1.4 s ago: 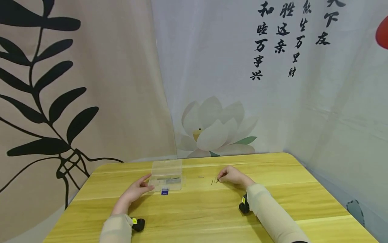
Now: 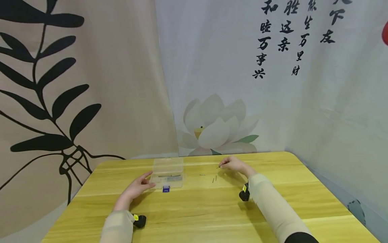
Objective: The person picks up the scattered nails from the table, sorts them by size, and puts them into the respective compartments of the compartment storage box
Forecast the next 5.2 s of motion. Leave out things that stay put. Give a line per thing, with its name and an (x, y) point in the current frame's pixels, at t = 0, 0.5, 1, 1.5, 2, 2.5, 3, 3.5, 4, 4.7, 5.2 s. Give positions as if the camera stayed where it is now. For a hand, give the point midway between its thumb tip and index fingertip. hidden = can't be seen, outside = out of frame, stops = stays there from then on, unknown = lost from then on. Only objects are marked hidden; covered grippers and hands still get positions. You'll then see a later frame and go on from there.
small dark nail: (219, 167) (213, 163) (209, 160) (204, 161) (196, 164) (191, 165) (184, 167) (179, 171) (178, 175) hidden hidden
right hand: (216, 166) (210, 161) (206, 158) (201, 161) (194, 163) (187, 165) (181, 166) (176, 171) (175, 175) (180, 171) (198, 166)

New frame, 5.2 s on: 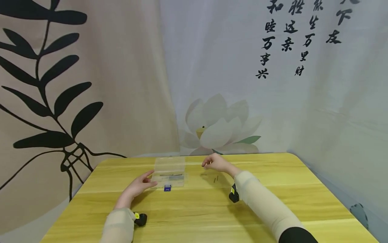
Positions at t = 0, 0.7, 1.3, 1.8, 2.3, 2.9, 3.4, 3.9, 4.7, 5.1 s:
small dark nail: (217, 178) (217, 178) (217, 178) (217, 178) (217, 179) (216, 173) (214, 164) (207, 163) (193, 169) (185, 173)
right hand: (199, 166) (214, 172) (213, 174) (213, 176) (214, 176) (214, 170) (211, 161) (205, 161) (190, 166) (182, 170)

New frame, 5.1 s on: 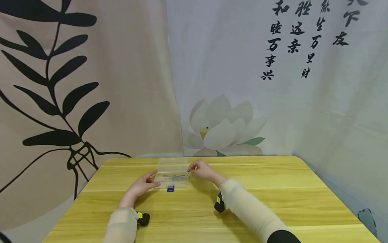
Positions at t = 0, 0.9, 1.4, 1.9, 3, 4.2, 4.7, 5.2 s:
small dark nail: (217, 182) (217, 182) (217, 182) (217, 182) (217, 182) (217, 178) (216, 171) (213, 167)
right hand: (186, 171) (181, 176) (181, 177) (191, 170) (214, 179) (215, 177) (213, 170) (210, 166)

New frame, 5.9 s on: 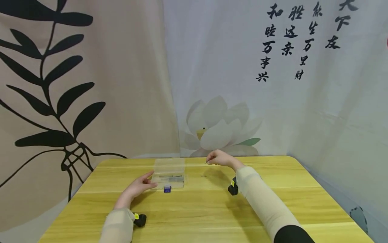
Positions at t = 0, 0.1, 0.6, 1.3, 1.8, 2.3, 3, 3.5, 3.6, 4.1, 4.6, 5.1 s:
small dark nail: (206, 163) (206, 163) (201, 167) (185, 174) (181, 177) (179, 178) hidden hidden hidden hidden hidden hidden
right hand: (203, 163) (203, 162) (199, 166) (182, 174) (178, 177) (176, 177) (193, 168) (202, 171) (202, 172) (201, 176) stops

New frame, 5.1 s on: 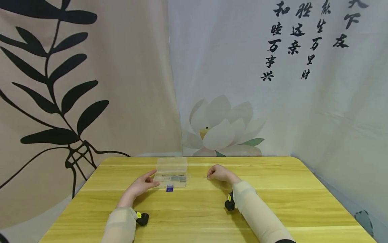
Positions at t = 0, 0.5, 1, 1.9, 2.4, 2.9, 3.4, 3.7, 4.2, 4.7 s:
thin silver nail: (207, 178) (207, 178) (206, 176) (201, 165) (193, 166) (188, 170) (184, 177) (181, 178) hidden hidden
right hand: (204, 178) (205, 177) (205, 176) (200, 165) (191, 167) (185, 170) (180, 176) (179, 178) (181, 184) (195, 176)

